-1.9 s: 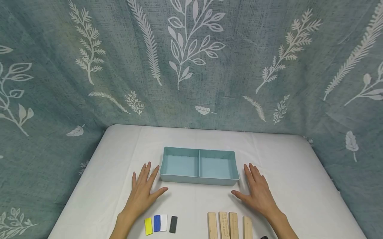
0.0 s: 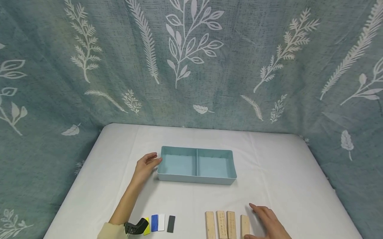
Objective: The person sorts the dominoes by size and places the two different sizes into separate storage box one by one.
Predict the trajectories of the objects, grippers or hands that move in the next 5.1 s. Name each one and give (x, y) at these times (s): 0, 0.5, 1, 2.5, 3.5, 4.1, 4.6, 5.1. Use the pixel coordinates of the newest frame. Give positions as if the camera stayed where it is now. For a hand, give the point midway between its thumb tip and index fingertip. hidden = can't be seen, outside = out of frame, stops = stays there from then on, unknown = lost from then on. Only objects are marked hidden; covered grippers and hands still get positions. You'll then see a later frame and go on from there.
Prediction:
large wooden domino: (245, 226) (245, 226) (245, 226) (245, 226) (243, 208) (231, 184) (220, 166) (209, 162)
right hand: (248, 215) (246, 224) (245, 225) (246, 225) (244, 205) (234, 182) (223, 165) (213, 161)

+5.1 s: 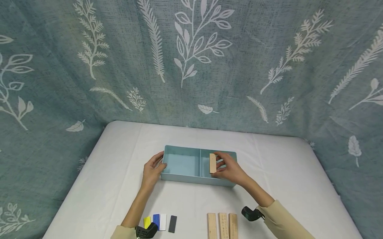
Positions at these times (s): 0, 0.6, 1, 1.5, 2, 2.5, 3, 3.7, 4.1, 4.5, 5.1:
large wooden domino: (213, 163) (204, 166) stops
right hand: (217, 162) (208, 164) (206, 164) (207, 164) (207, 164) (208, 164) (215, 163) (228, 165) (235, 178) (239, 191) (239, 211)

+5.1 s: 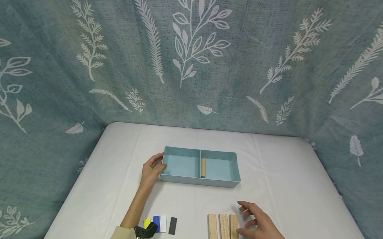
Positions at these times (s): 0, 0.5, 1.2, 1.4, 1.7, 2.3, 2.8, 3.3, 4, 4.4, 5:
large wooden domino: (234, 228) (234, 228) (234, 228) (234, 228) (234, 228) (236, 225) (239, 219) (238, 209) (233, 183) (224, 171) (219, 164)
right hand: (239, 212) (238, 218) (236, 224) (236, 224) (236, 223) (237, 220) (240, 214) (240, 205) (236, 181) (228, 169) (222, 163)

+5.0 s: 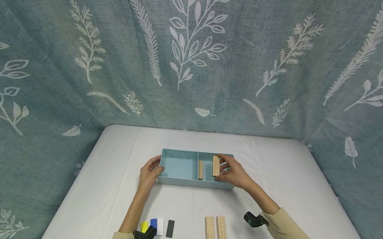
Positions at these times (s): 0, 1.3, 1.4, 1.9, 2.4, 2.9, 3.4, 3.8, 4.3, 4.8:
large wooden domino: (216, 166) (208, 172) stops
right hand: (220, 164) (213, 169) stops

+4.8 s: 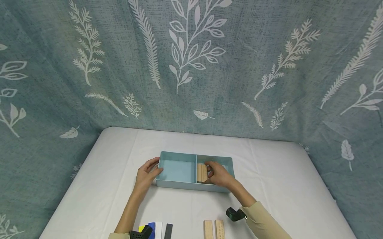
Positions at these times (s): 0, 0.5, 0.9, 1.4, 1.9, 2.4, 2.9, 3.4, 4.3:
right hand: (209, 171) (209, 171) (210, 168) (217, 167) (224, 185) (230, 212) (225, 226) stops

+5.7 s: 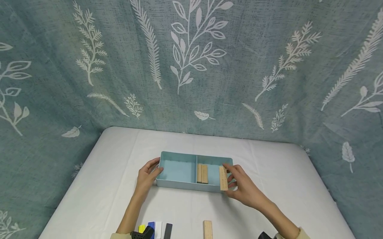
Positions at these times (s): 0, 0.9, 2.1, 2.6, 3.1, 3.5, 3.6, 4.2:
large wooden domino: (223, 178) (213, 172) (210, 174) stops
right hand: (227, 176) (218, 170) (215, 171) (216, 170) (219, 168) (229, 172) (230, 175) (226, 213)

